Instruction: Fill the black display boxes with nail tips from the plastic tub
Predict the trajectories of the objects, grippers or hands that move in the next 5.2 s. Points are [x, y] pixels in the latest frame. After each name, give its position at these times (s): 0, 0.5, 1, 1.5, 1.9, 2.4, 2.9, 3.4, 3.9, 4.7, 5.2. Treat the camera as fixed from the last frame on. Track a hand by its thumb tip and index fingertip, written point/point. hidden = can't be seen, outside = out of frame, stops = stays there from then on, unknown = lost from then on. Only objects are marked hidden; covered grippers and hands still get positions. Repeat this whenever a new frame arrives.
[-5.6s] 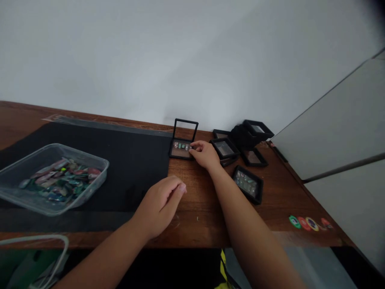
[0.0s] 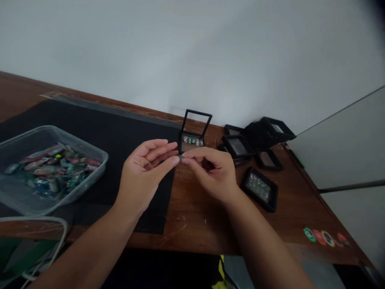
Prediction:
teal nail tip: [180, 158] [180, 155] [177, 153] [181, 161] [187, 169] [186, 167] [186, 167] [183, 164] stops
left hand: [181, 158]/[170, 146] [181, 156]/[176, 150] [180, 156]/[172, 151] [184, 162]/[177, 158] [188, 169]/[181, 164] [186, 169]/[180, 165] [183, 167]/[177, 164] [181, 167]/[174, 171] [179, 163]/[172, 171] [180, 168]/[187, 159] [177, 162]/[182, 156]
right hand: [184, 160]/[182, 159] [184, 159]/[182, 159] [185, 160]/[179, 161] [182, 166]/[177, 156] [184, 175]/[180, 164] [186, 176]/[182, 162] [186, 175]/[178, 161] [183, 168]/[176, 158] [180, 166]/[173, 164] [184, 166]/[178, 169] [182, 168]/[179, 169]

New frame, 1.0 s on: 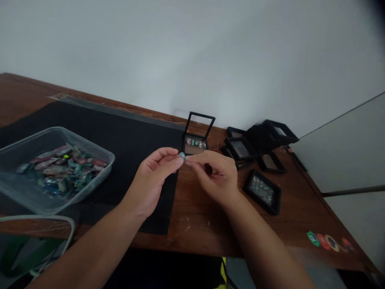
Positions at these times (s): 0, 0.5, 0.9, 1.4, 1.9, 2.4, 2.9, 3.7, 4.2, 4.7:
teal nail tip: [182, 156] [186, 164] [192, 172] [191, 170] [191, 169] [188, 166] [186, 162] [188, 165] stops
left hand: [185, 158]/[177, 153] [189, 164]/[182, 160] [193, 171]/[186, 166] [191, 171]/[185, 168] [189, 170]/[182, 167] [186, 169]/[180, 173] [185, 165]/[178, 174] [185, 170]/[192, 161] [182, 164]/[187, 159] [185, 164]/[186, 161]
right hand: [189, 162]/[184, 163] [187, 168]/[182, 158] [189, 177]/[185, 166] [191, 178]/[187, 165] [191, 177]/[183, 164] [188, 170]/[181, 161] [185, 169]/[178, 166] [189, 168]/[183, 171] [187, 170]/[184, 171] [184, 173]/[186, 161]

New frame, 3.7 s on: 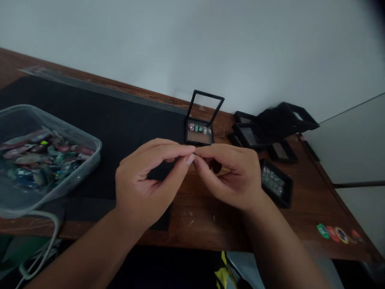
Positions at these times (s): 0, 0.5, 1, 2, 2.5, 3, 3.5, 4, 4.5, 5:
teal nail tip: [194, 154] [191, 154] [191, 156] [195, 161] [190, 157] [180, 146] [181, 151] [182, 153] [186, 157] [181, 155]
translucent gray nail tip: hidden hidden hidden [199, 164] [201, 170] [218, 145] [209, 133] [218, 143] [215, 133] [219, 135]
left hand: [189, 160]/[201, 150] [186, 153]/[193, 146] [191, 153]/[192, 149] [201, 159]/[197, 157] [197, 153]/[193, 152] [185, 144]/[181, 144] [186, 148]/[187, 143] [186, 153]/[191, 147] [190, 155]/[194, 150] [183, 154]/[189, 149]
right hand: [195, 159]/[187, 161] [192, 161]/[188, 162] [189, 165]/[192, 150] [189, 175]/[202, 166] [191, 187]/[209, 181] [213, 152]/[224, 151] [207, 140]/[213, 140] [209, 149]/[227, 148] [214, 137]/[217, 127] [219, 135]/[219, 130]

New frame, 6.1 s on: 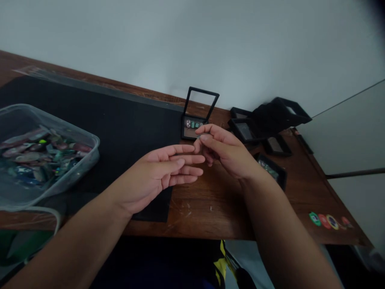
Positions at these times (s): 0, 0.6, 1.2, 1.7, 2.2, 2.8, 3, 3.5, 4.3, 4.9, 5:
translucent gray nail tip: [199, 136] [204, 131] [198, 127] [198, 126] [193, 128] [202, 128] [198, 130] [201, 128] [199, 129] stops
left hand: [189, 158]/[199, 148] [190, 163]/[197, 156] [183, 150]/[186, 146] [188, 154]/[187, 152] [187, 155]/[187, 152] [189, 157]/[189, 154] [189, 157]/[188, 152] [187, 156]/[188, 152] [187, 161]/[192, 157] [187, 161]/[192, 156] [186, 159]/[191, 155]
right hand: [198, 136]/[197, 135] [205, 132]/[206, 131] [196, 129]/[202, 126] [197, 127]/[200, 123] [192, 130]/[194, 130] [212, 116]/[205, 124] [199, 131]/[197, 130] [200, 129]/[201, 133] [199, 131]/[198, 133] stops

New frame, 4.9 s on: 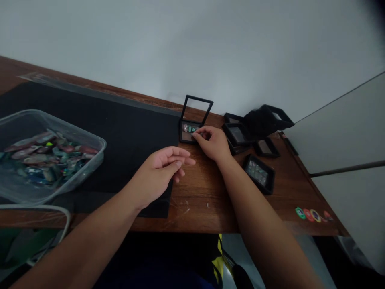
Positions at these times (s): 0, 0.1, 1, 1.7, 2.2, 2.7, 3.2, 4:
left hand: [185, 161]/[190, 156] [185, 160]/[189, 155] [184, 154]/[184, 143] [165, 133]/[159, 123] [172, 134]/[167, 138] [183, 146]/[179, 140] [181, 145]/[181, 138] [183, 155]/[188, 148]
right hand: [194, 134]/[194, 135] [194, 135]/[193, 136] [190, 139]/[190, 141] [187, 139]/[187, 133] [181, 143]/[184, 133] [179, 159]/[182, 148] [186, 149]/[185, 148] [185, 151]/[185, 147]

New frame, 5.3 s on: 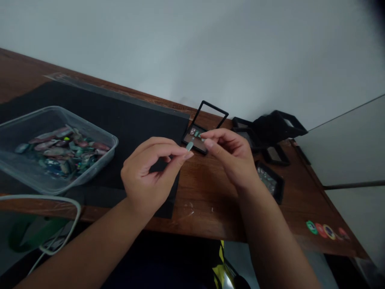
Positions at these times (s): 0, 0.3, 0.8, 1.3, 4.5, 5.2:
teal nail tip: [189, 146] [188, 141] [198, 136] [191, 139] hidden hidden
left hand: [188, 152]/[189, 156] [186, 147]/[187, 151] [194, 138]/[196, 140] [188, 138]/[189, 139] unknown
right hand: [202, 142]/[201, 139] [216, 128]/[214, 138] [217, 128]/[214, 138] [211, 134]/[209, 141] [198, 147]/[195, 148] [197, 149]/[194, 148]

